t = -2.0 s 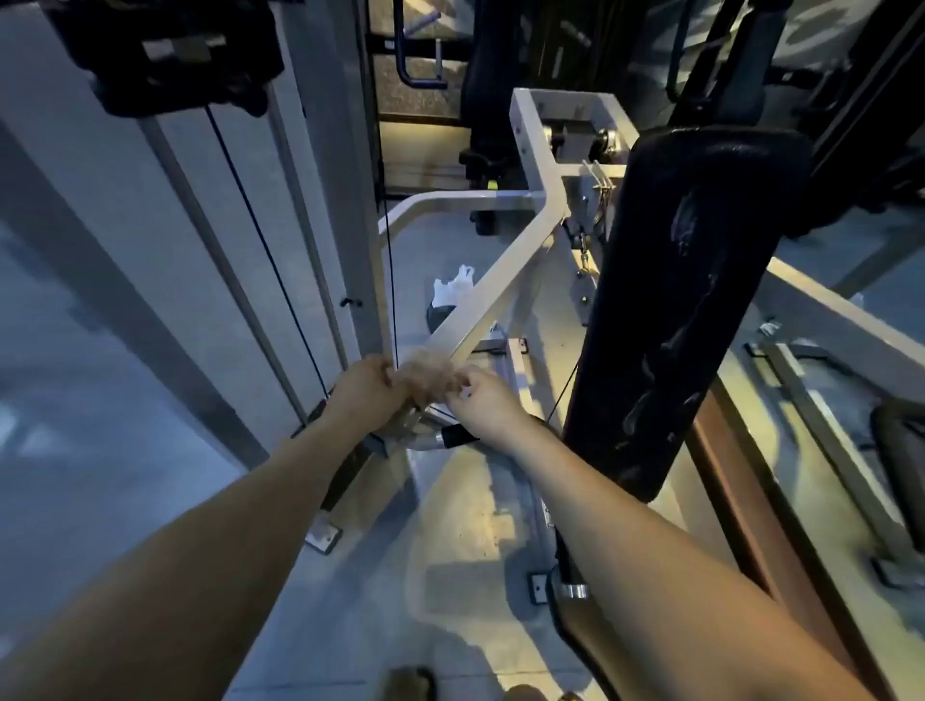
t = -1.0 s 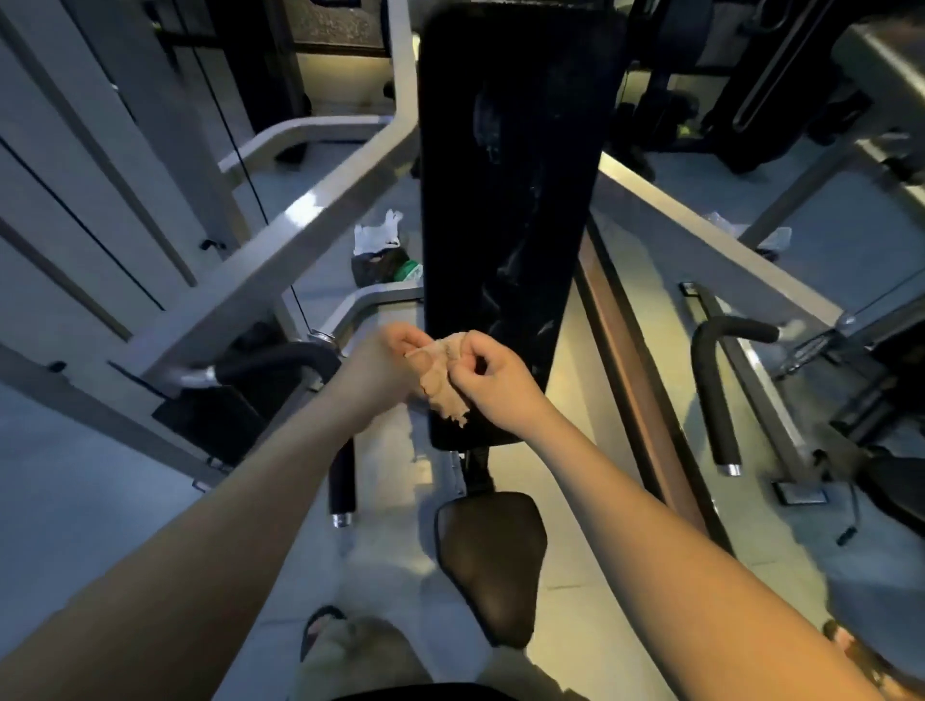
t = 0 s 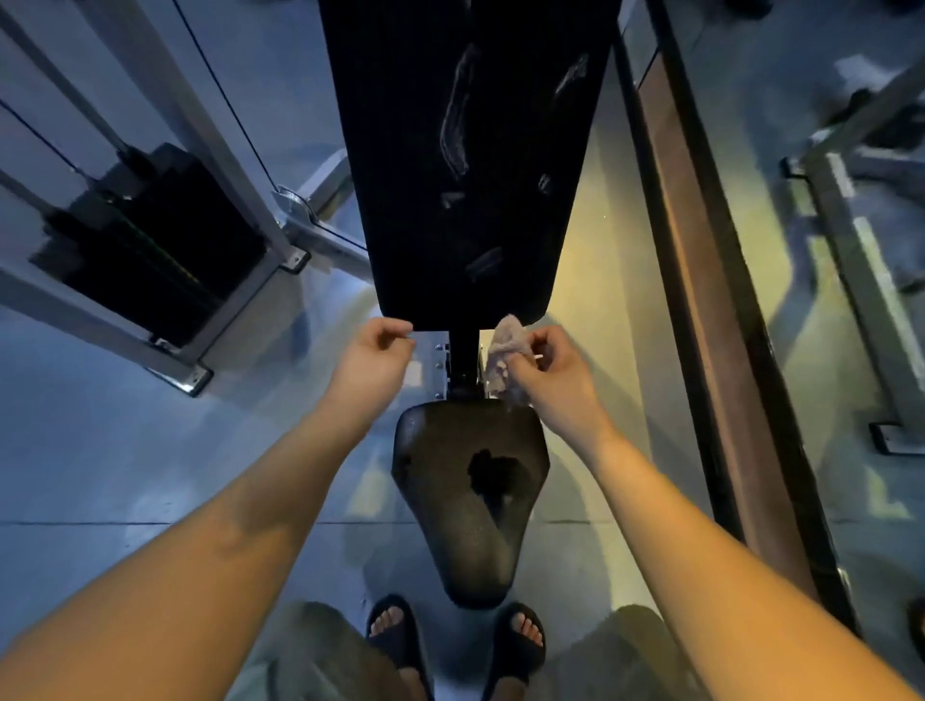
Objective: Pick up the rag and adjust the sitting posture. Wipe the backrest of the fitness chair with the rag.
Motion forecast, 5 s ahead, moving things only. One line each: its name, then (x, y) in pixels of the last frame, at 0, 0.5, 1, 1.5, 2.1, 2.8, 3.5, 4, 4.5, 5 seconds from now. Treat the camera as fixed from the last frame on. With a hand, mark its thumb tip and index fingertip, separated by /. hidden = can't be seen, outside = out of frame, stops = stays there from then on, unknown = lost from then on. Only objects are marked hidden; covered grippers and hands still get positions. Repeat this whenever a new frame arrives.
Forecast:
small beige rag: (504, 356) (531, 345) (519, 372) (524, 300) (482, 323) (533, 307) (498, 311) (530, 280) (533, 260) (509, 285)
left hand: (401, 340)/(411, 334) (407, 263)/(391, 266) (406, 282)/(383, 272) (401, 279)/(376, 265) (401, 282)/(375, 267) stops
right hand: (510, 356)/(520, 356) (533, 333)/(536, 324) (527, 360)/(525, 355) (529, 313)/(525, 306) (494, 343)/(485, 332) (543, 316)/(533, 304) (509, 321)/(504, 311) (541, 296)/(535, 276) (544, 278)/(533, 266) (523, 305)/(511, 297)

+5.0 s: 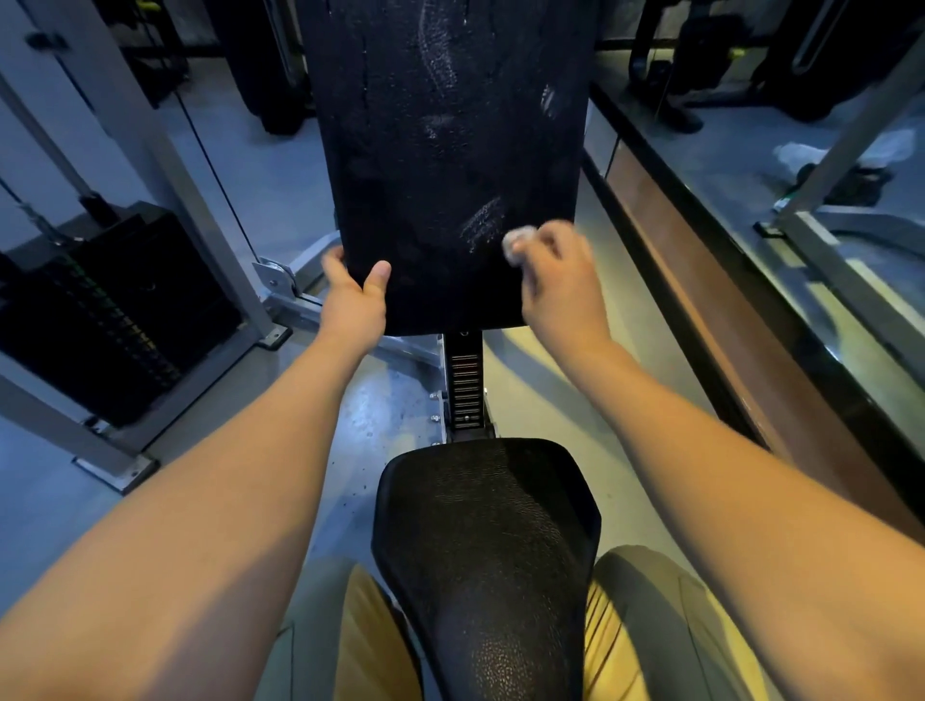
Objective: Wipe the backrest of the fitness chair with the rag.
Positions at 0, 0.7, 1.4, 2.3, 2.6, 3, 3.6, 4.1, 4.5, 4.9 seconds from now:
small beige rag: (516, 243) (550, 230) (474, 321) (573, 284) (580, 209) (580, 213) (588, 170) (542, 176) (523, 204) (501, 240)
left hand: (379, 260)/(347, 248) (377, 260)/(345, 249) (377, 263)/(346, 248) (398, 258)/(349, 259) (408, 256)/(331, 252) stops
right hand: (538, 268)/(521, 258) (563, 254)/(553, 238) (491, 336)/(484, 329) (583, 265)/(557, 263) (582, 222)/(568, 216) (580, 216)/(565, 210) (594, 172)/(581, 154) (556, 212)/(538, 190) (540, 242)/(522, 217) (513, 274)/(506, 257)

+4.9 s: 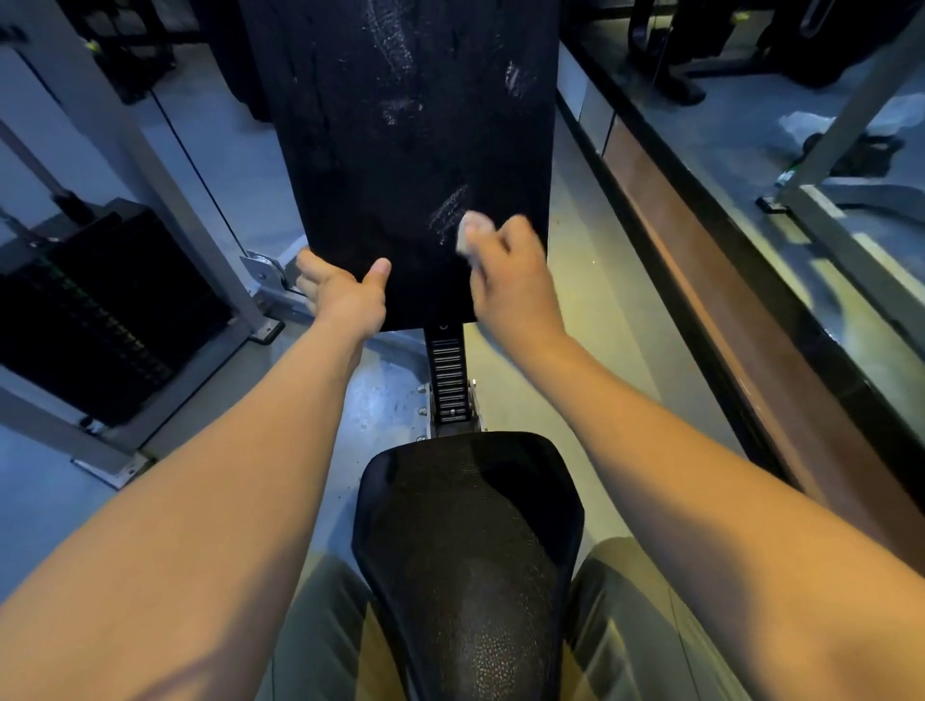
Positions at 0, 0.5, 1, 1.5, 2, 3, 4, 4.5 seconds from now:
small beige rag: (471, 230) (441, 248) (474, 195) (424, 228) (449, 178) (459, 165) (478, 148) (440, 298)
right hand: (486, 265)/(477, 248) (466, 270)/(450, 249) (489, 225)/(483, 196) (433, 264)/(421, 231) (470, 198)/(453, 174) (450, 205)/(456, 162) (488, 173)/(480, 133) (469, 332)/(438, 293)

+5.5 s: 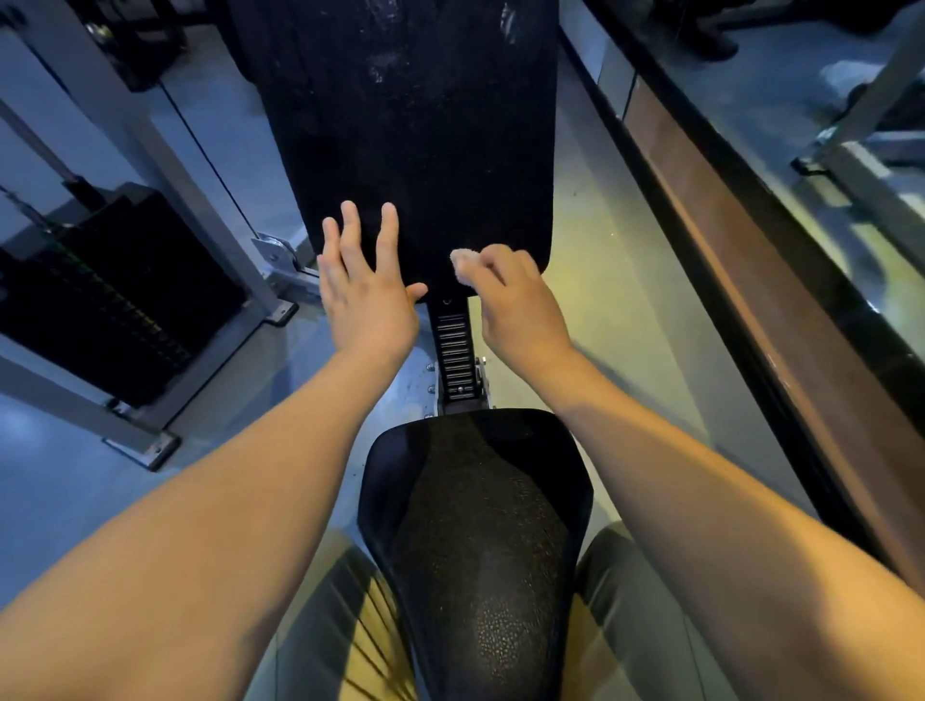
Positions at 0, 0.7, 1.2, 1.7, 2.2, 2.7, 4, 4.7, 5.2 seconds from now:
small beige rag: (462, 260) (508, 275) (514, 283) (465, 291) (458, 215) (432, 185) (366, 201) (342, 146) (342, 190)
left hand: (413, 284)/(380, 206) (411, 280)/(381, 208) (413, 282)/(382, 209) (407, 286)/(380, 208) (376, 289)/(349, 212) (369, 288)/(332, 197) (363, 287)/(329, 202) (357, 287)/(321, 215) (329, 299)/(314, 238)
right hand: (491, 289)/(462, 260) (535, 297)/(524, 275) (538, 309)/(531, 291) (479, 300)/(474, 290) (457, 239)/(470, 212) (439, 214)/(436, 167) (395, 207)/(369, 187) (364, 154)/(342, 134) (380, 210)/(345, 187)

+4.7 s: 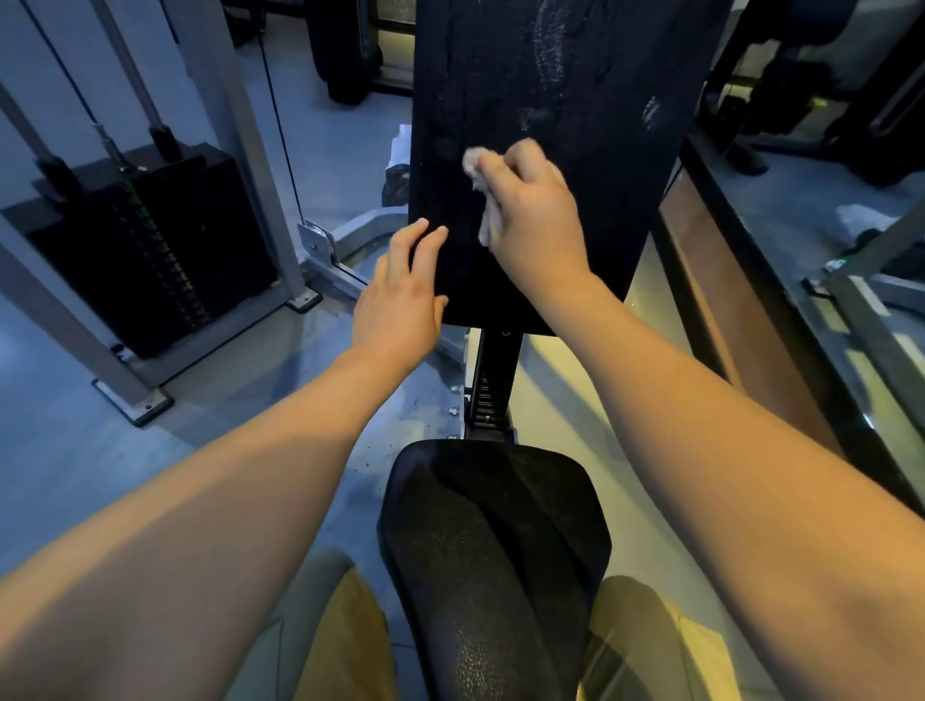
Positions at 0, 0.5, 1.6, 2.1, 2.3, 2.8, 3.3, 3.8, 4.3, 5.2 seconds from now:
small beige rag: (478, 176) (461, 213) (460, 238) (418, 279) (420, 186) (424, 267) (348, 208) (408, 188) (405, 136) (390, 222)
left hand: (440, 301)/(431, 229) (406, 305)/(408, 246) (419, 299)/(415, 248) (382, 318)/(393, 331) (351, 313)/(363, 329) (380, 271)/(400, 281) (332, 213)/(351, 219) (423, 220)/(404, 167) (418, 159)/(401, 115) (385, 232)/(403, 227)
right hand: (497, 189)/(480, 166) (489, 239)/(464, 211) (478, 265)/(461, 248) (452, 303)/(419, 276) (456, 218)/(429, 200) (436, 302)/(416, 270) (492, 277)/(490, 247) (474, 269)/(489, 235) stops

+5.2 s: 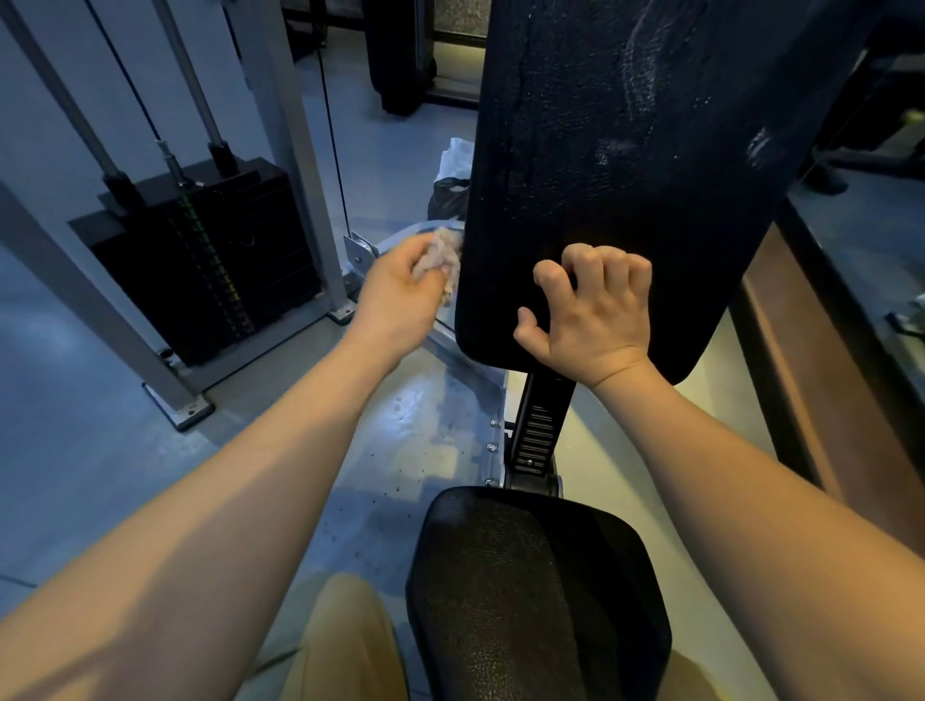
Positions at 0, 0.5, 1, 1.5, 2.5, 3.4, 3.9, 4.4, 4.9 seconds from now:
small beige rag: (441, 259) (455, 173) (484, 209) (497, 224) (480, 202) (454, 231) (458, 242) (450, 310) (472, 360)
left hand: (435, 269)/(454, 264) (468, 165)/(489, 167) (488, 228)/(453, 152) (482, 270)/(508, 232) (490, 228)/(466, 174) (454, 234)/(469, 263) (453, 230)/(460, 267) (448, 292)/(455, 335) (463, 349)/(471, 335)

